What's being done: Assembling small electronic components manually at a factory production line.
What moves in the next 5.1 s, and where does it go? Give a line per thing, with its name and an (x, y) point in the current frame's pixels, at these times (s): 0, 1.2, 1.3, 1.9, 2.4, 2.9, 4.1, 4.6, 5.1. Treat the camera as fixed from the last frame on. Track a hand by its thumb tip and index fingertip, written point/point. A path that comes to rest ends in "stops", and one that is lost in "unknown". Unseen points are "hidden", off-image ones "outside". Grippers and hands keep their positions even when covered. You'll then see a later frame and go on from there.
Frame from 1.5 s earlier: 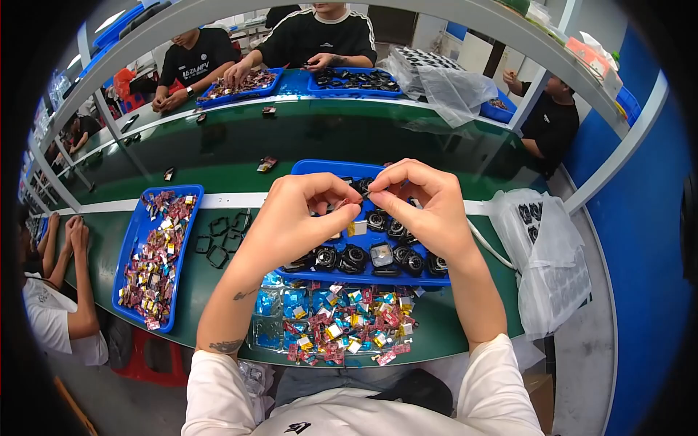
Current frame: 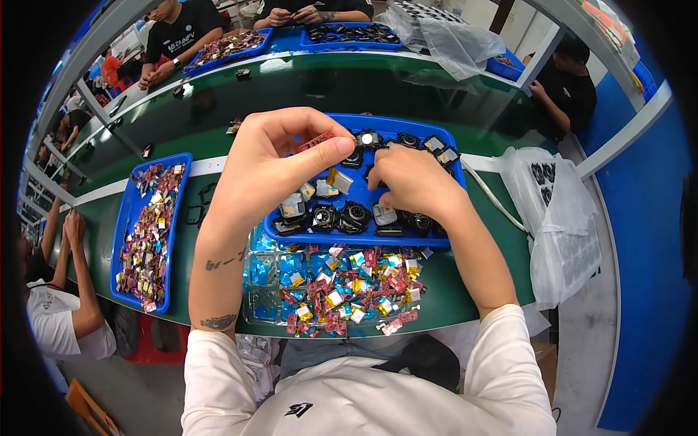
red circuit board with battery: (317, 143) (322, 151) (323, 151) (353, 134) (368, 136) (418, 95) hidden hidden hidden
black watch case: (385, 215) (362, 154) (362, 155) (376, 139) (389, 136) (425, 89) hidden hidden hidden
left hand: (348, 148)/(344, 145) (351, 146)/(340, 153) (352, 146)/(341, 152) (350, 143)/(344, 139) (355, 148)/(357, 146) (325, 108)/(293, 123) (299, 78)/(313, 100) (290, 71)/(309, 102) (296, 101)/(313, 116)
right hand: (386, 197)/(381, 186) (365, 156)/(353, 135) (366, 156)/(353, 136) (381, 126)/(375, 116) (386, 131)/(388, 114) (428, 88)/(422, 82) unknown

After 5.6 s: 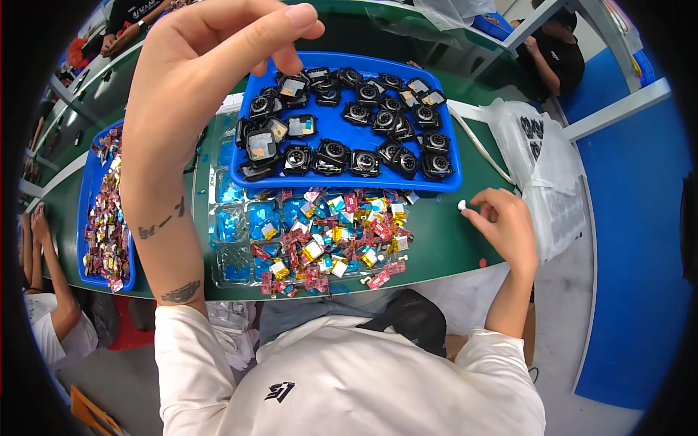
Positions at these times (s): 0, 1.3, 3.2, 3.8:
red circuit board with battery: hidden (329, 68) (312, 74) (286, 57)
left hand: (295, 21)/(299, 36) (310, 48)/(303, 61) (361, 72)/(356, 79) (336, 53)/(331, 58)
right hand: (466, 217)/(474, 210) (352, 74)/(347, 58) (397, 82)/(391, 59) (385, 59)/(376, 49)

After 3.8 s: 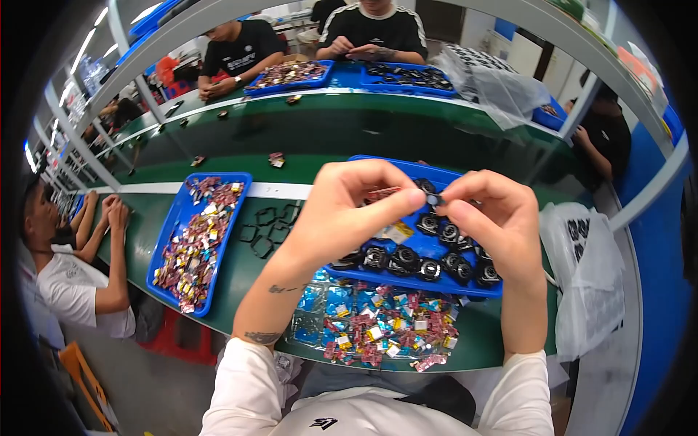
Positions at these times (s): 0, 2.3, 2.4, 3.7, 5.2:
red circuit board with battery: (384, 196) (362, 184) (364, 184) (419, 179) (471, 138)
black watch case: hidden (418, 179) (416, 180) (436, 179) (476, 135)
left hand: (418, 200)/(415, 201) (394, 181)/(392, 179) (394, 182)/(392, 179) (405, 191)/(400, 183) (227, 113)/(241, 110)
right hand: (451, 208)/(446, 196) (429, 175)/(420, 152) (428, 180)/(419, 155) (439, 176)/(438, 156) (476, 138)/(477, 134)

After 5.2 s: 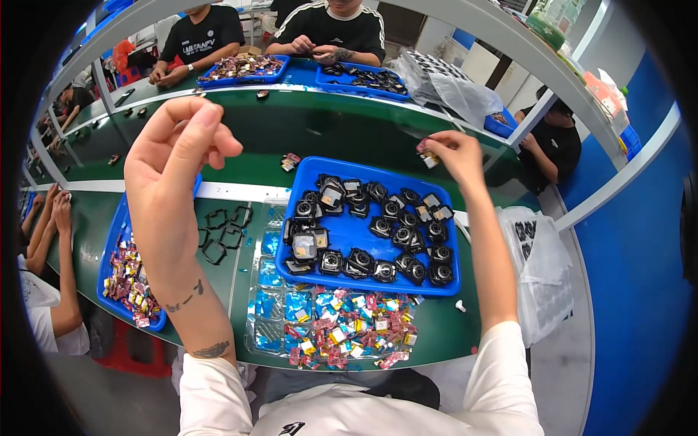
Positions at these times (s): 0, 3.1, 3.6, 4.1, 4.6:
red circuit board with battery: hidden hidden hidden (359, 249) (378, 227)
left hand: (215, 109)/(226, 107) (332, 128)/(326, 182) (346, 140)/(344, 174) (349, 231)/(359, 205) (371, 217)/(362, 212)
right hand: (428, 148)/(430, 144) (552, 414)/(538, 393) (302, 332)/(303, 315) (362, 238)/(359, 226) (390, 230)/(390, 202)

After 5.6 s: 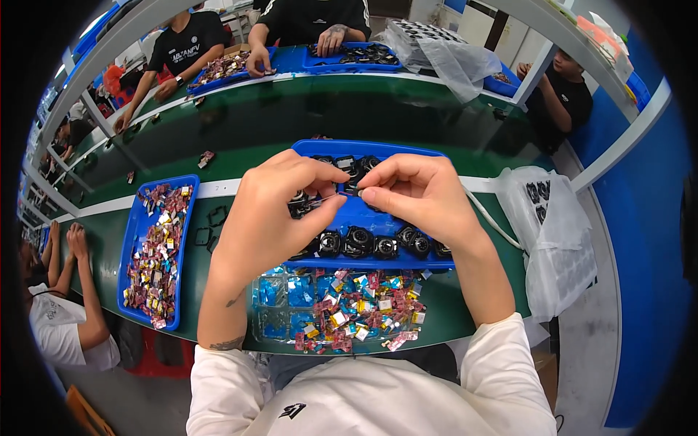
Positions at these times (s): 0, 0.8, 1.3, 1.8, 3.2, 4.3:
red circuit board with battery: (316, 202) (316, 191) (297, 183) (304, 178) (354, 175) (393, 118)
black watch case: hidden hidden hidden (355, 185) (369, 176) (400, 115)
left hand: (332, 200)/(334, 185) (343, 199)/(338, 197) (333, 185)/(328, 185) (328, 180)/(325, 182) (344, 183)/(337, 177) (273, 128)/(262, 141)
right hand: (366, 196)/(363, 188) (367, 184)/(364, 190) (366, 231)/(365, 212) (355, 189)/(344, 175) (374, 169)/(365, 154) (395, 114)/(399, 116)

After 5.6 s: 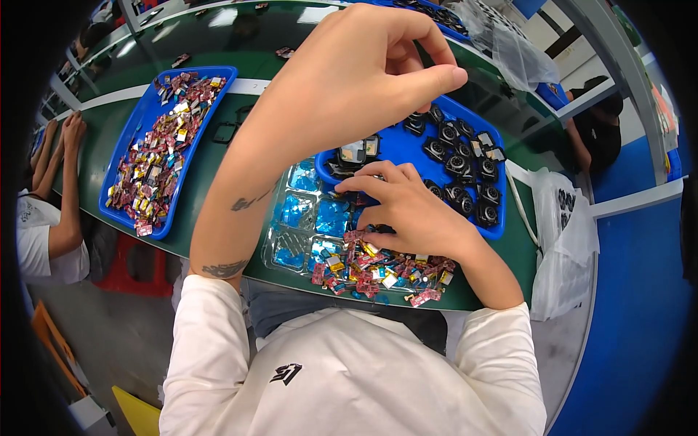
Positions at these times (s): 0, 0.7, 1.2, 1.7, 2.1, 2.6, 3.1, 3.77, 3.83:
red circuit board with battery: (354, 235) (466, 146) (462, 144) (403, 192) (357, 272) (368, 283) (336, 250) (349, 214) (354, 216)
left hand: (471, 78)/(450, 80) (445, 168)/(454, 138) (455, 142)/(455, 124) (405, 206)/(408, 191) (377, 280)/(377, 273) (386, 290)/(386, 284) (355, 248)/(357, 247) (353, 220)/(356, 223) (355, 219)/(360, 223)
right hand: (374, 239)/(369, 225) (474, 157)/(478, 143) (472, 155)/(476, 141) (439, 212)/(434, 198) (397, 282)/(402, 283) (405, 279)/(403, 285) (397, 120)/(393, 111) (466, 143)/(466, 129) (463, 152)/(460, 133)

